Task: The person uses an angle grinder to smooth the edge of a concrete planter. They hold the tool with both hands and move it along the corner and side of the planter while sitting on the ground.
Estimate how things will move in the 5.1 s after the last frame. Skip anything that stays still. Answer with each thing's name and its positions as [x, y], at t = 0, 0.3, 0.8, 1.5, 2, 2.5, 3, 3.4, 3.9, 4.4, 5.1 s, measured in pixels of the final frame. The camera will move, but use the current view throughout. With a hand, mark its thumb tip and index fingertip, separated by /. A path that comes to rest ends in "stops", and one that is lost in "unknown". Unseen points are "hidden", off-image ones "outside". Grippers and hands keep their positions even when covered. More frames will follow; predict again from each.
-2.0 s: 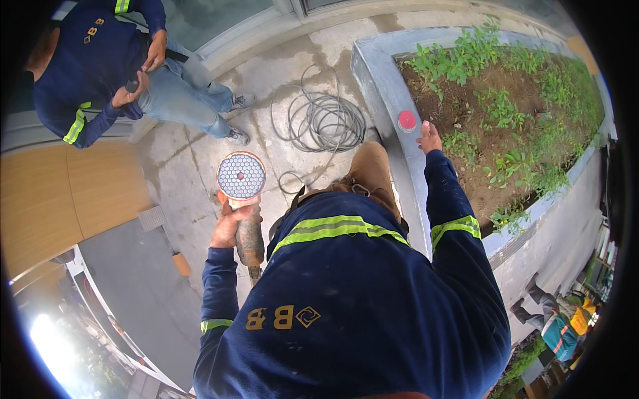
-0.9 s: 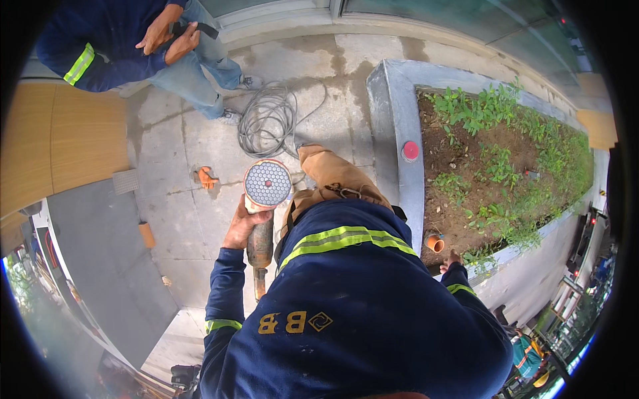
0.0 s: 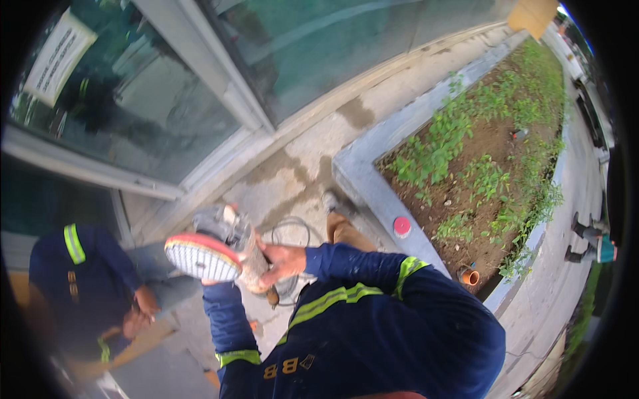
angle grinder with red polishing pad: [243, 261] [267, 126] [351, 61] [327, 188] [272, 251] [272, 266] [282, 266] [280, 267] [277, 234] [314, 243] [300, 254]
left hand: [226, 257]/[224, 209] [266, 126]/[265, 102] [330, 116]/[327, 96] [271, 162]/[297, 150] [243, 189]/[264, 191] [253, 222]/[260, 212] [279, 165]/[303, 160] [274, 127]/[275, 125] [318, 128]/[319, 130] [275, 123]/[274, 126] [239, 161]/[244, 149]
right hand: [261, 286]/[238, 250] [266, 154]/[253, 133] [360, 48]/[347, 39] [337, 177]/[353, 199] [281, 256]/[290, 273] [286, 277]/[293, 285] [289, 279]/[298, 290] [285, 299]/[293, 309] [276, 264]/[285, 273] [321, 272]/[333, 291] [312, 264]/[317, 279]

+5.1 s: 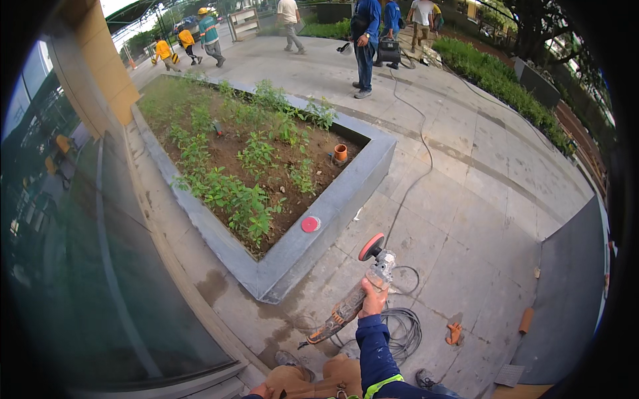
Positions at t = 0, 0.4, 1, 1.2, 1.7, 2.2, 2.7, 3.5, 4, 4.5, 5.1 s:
angle grinder with red polishing pad: [359, 295] [350, 297] [322, 320] [323, 314] [307, 314] [311, 303] [274, 315] [264, 320] stops
left hand: [280, 388]/[266, 387] [286, 391]/[273, 390] outside/[267, 398] [261, 382]/[255, 384] [297, 340]/[288, 327] [295, 327]/[289, 311] [262, 339]/[256, 326] [256, 343]/[249, 337] stops
right hand: [364, 280]/[378, 272] [356, 280]/[369, 272] [331, 302]/[343, 292] [328, 300]/[335, 292] [308, 305]/[316, 298] [320, 294]/[321, 289] [284, 302]/[286, 297] [265, 312]/[277, 303] [264, 313]/[276, 303] [265, 313]/[277, 303] [268, 309]/[279, 301]

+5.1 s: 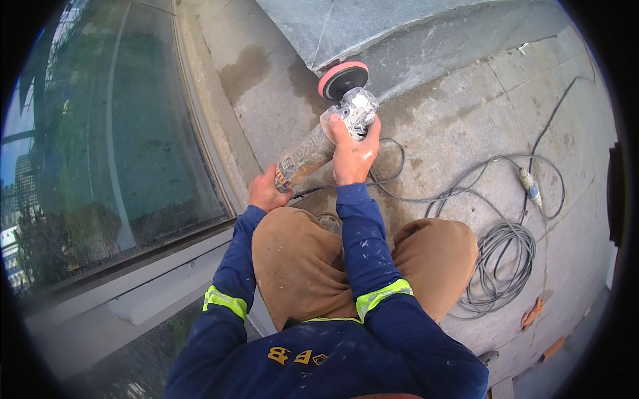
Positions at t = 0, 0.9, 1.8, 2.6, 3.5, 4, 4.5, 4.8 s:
angle grinder with red polishing pad: [319, 143] [316, 144] [319, 147] [299, 159] [293, 148] stops
left hand: [287, 186]/[281, 169] [286, 188]/[280, 168] [285, 188]/[277, 170] [265, 205]/[244, 181] [262, 191]/[251, 174] [265, 191]/[253, 174] stops
right hand: [330, 116]/[364, 105] [328, 116]/[361, 105] [343, 124]/[368, 118] [318, 136]/[357, 134] [297, 132]/[344, 128] [298, 132]/[344, 127] [301, 129]/[346, 124] [305, 129]/[350, 125]

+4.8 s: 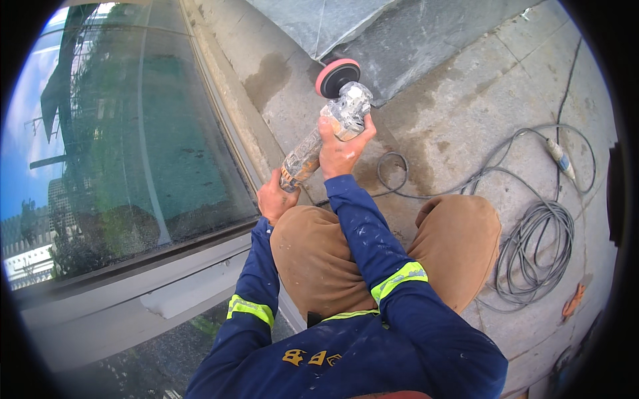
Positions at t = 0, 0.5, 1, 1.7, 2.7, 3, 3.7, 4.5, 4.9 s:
angle grinder with red polishing pad: [316, 142] [318, 138] [317, 136] [326, 139] [322, 132] [322, 132] [328, 132] [330, 134] [333, 128]
left hand: [297, 185]/[284, 170] [300, 185]/[285, 169] [298, 186]/[286, 171] [300, 190]/[290, 172] [301, 185]/[290, 167] [304, 184]/[292, 167] [307, 181]/[297, 163] stops
right hand: [321, 119]/[366, 112] [322, 118]/[368, 109] [324, 114]/[366, 108] [332, 110]/[372, 107] [327, 108]/[369, 102] [328, 108]/[370, 102] [333, 102]/[376, 98] [338, 104]/[377, 103] [340, 100]/[379, 97]

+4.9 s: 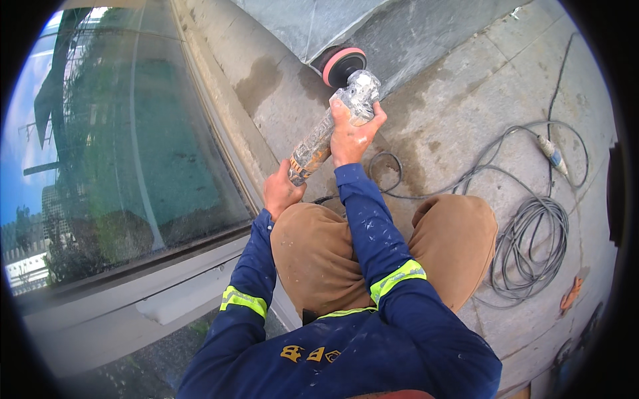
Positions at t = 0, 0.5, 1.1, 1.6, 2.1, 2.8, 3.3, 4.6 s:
angle grinder with red polishing pad: [326, 131] [313, 124] [332, 135] [324, 131] [322, 130] [330, 130] [324, 128] [333, 111]
left hand: [301, 182]/[290, 164] [300, 179]/[288, 164] [306, 184]/[296, 164] [306, 182]/[294, 163] [304, 181]/[292, 163] [308, 181]/[298, 161] [305, 180]/[293, 162] [311, 169]/[299, 149]
right hand: [333, 102]/[371, 99] [315, 103]/[363, 91] [343, 102]/[378, 102] [333, 102]/[374, 98] [332, 101]/[372, 95] [339, 101]/[378, 97] [331, 100]/[371, 94] [342, 78]/[385, 72]

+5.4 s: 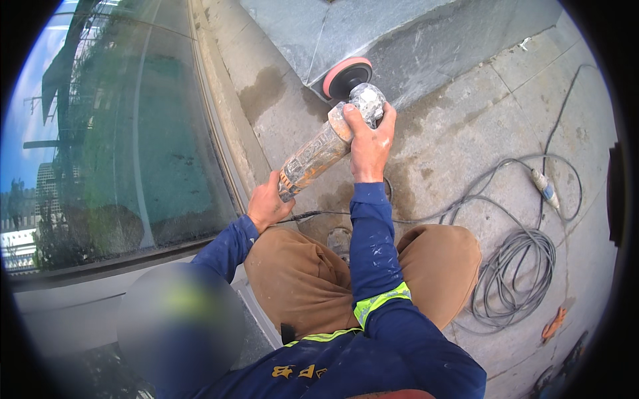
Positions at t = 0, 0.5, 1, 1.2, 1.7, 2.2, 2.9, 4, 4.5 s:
angle grinder with red polishing pad: [327, 144] [335, 137] [336, 131] [344, 135] [345, 130] [353, 127] [346, 127] [326, 138] [319, 145]
left hand: [291, 197]/[281, 174] [300, 190]/[291, 166] [302, 185]/[292, 161] [305, 187]/[296, 162] [303, 185]/[295, 161] [310, 180]/[304, 155] [306, 184]/[299, 159] [294, 191]/[287, 167] [290, 196]/[281, 172]
right hand: [348, 105]/[377, 99] [362, 97]/[383, 92] [364, 90]/[386, 84] [373, 92]/[390, 89] [373, 86]/[392, 83] [383, 85]/[401, 85] [377, 85]/[395, 84] [354, 93]/[375, 87] [337, 103]/[362, 94]

